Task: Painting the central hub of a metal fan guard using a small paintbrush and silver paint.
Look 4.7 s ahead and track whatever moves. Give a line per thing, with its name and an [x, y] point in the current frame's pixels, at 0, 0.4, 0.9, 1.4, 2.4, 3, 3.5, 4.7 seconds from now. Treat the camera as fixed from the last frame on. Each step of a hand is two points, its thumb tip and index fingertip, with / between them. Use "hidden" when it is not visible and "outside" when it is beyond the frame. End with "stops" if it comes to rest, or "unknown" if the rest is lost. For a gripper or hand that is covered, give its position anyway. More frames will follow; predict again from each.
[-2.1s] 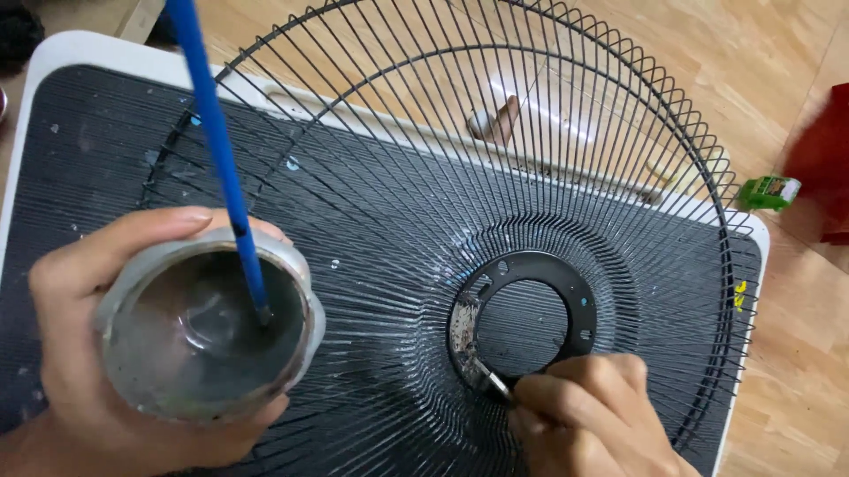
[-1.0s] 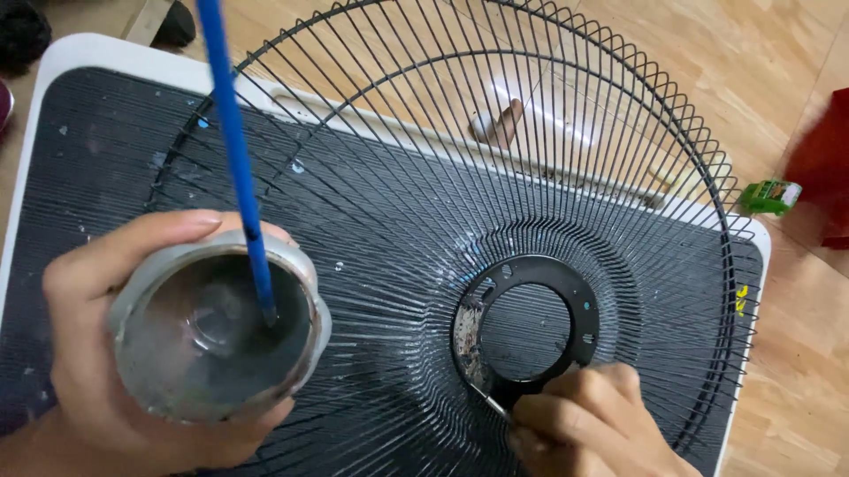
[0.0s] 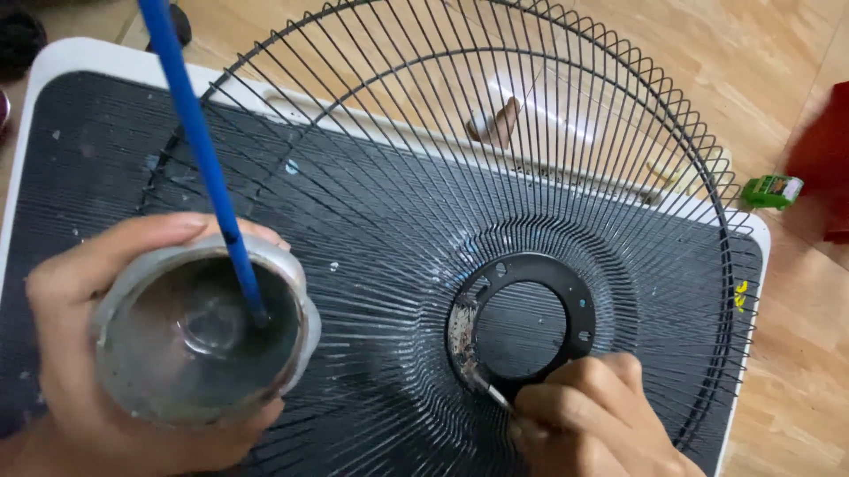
translucent plastic paint cup: [206, 330] [209, 327] [226, 324] [213, 319] [208, 321] [212, 319] [202, 318] [202, 322]
long blue-handled paintbrush: [206, 159] [222, 160] [272, 151] [246, 145] [235, 149] [243, 148] [212, 147] [224, 148]
small paintbrush with metal ferrule: [497, 395] [491, 404] [510, 387] [508, 364] [506, 369] [508, 370] [502, 362] [503, 374]
left hand: [286, 389]/[169, 229] [289, 390]/[175, 227] [292, 399]/[176, 224] [283, 395]/[168, 219] [286, 391]/[166, 215] [292, 387]/[171, 212] [286, 388]/[168, 216] [286, 391]/[162, 214]
right hand: [506, 410]/[524, 430] [493, 417]/[522, 440] [529, 420]/[565, 448] [558, 368]/[577, 384] [563, 371]/[576, 394] [557, 370]/[587, 395] [555, 373]/[584, 390] [547, 376]/[580, 396]

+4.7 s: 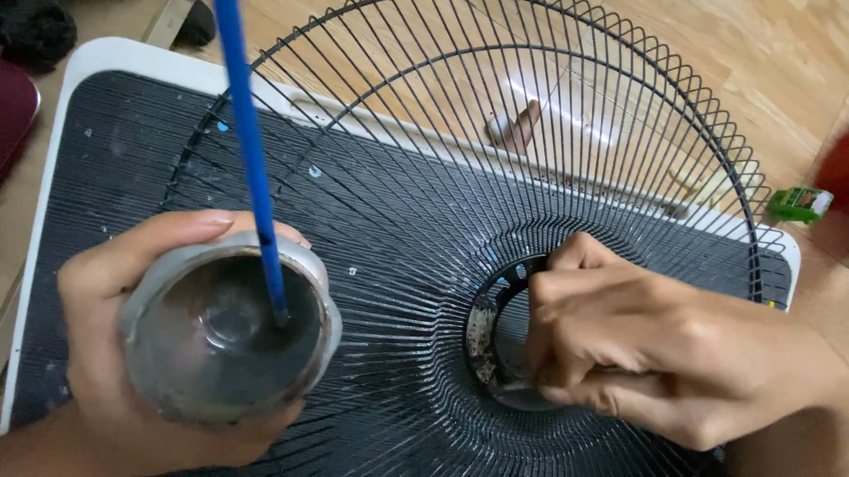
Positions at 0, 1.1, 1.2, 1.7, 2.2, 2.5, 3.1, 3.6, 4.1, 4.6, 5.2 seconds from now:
long blue-handled paintbrush: [253, 158] [250, 160] [259, 160] [265, 161] [276, 160] [277, 161] [276, 159] [289, 161] [275, 161] stops

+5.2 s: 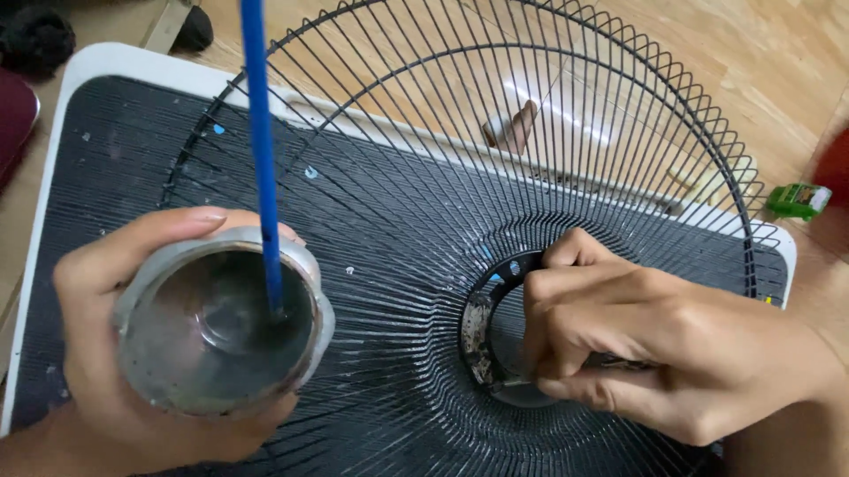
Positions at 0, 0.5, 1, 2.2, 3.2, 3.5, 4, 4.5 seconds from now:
long blue-handled paintbrush: [263, 156] [256, 156] [265, 157] [257, 157] [238, 157] [246, 156] [257, 158] [274, 161]
small paintbrush with metal ferrule: [524, 380] [521, 375] [525, 384] [525, 375] [524, 372] [535, 376] [543, 376] [542, 373]
right hand: [562, 389]/[605, 403] [559, 388]/[605, 404] [569, 389]/[608, 406] [568, 386]/[600, 402] [570, 384]/[600, 402] [581, 378]/[605, 402] [586, 389]/[616, 409] [581, 387]/[615, 402]

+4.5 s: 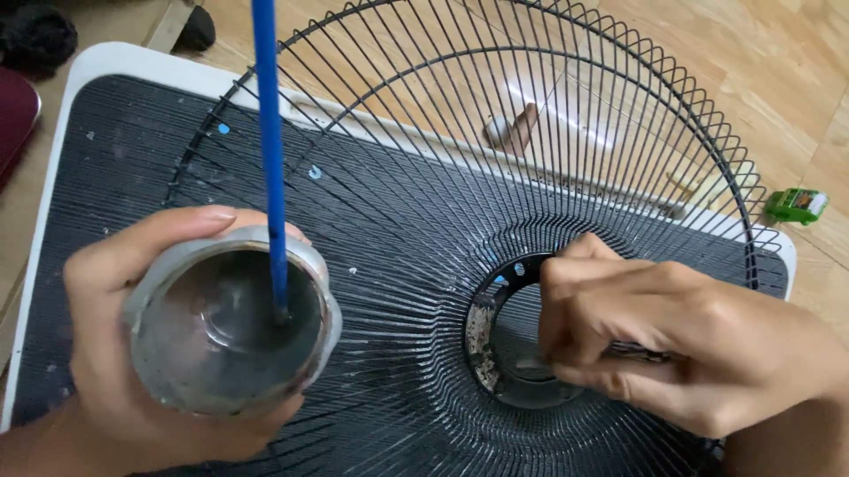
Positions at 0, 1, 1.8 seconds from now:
long blue-handled paintbrush: [272, 156] [237, 157] [252, 159]

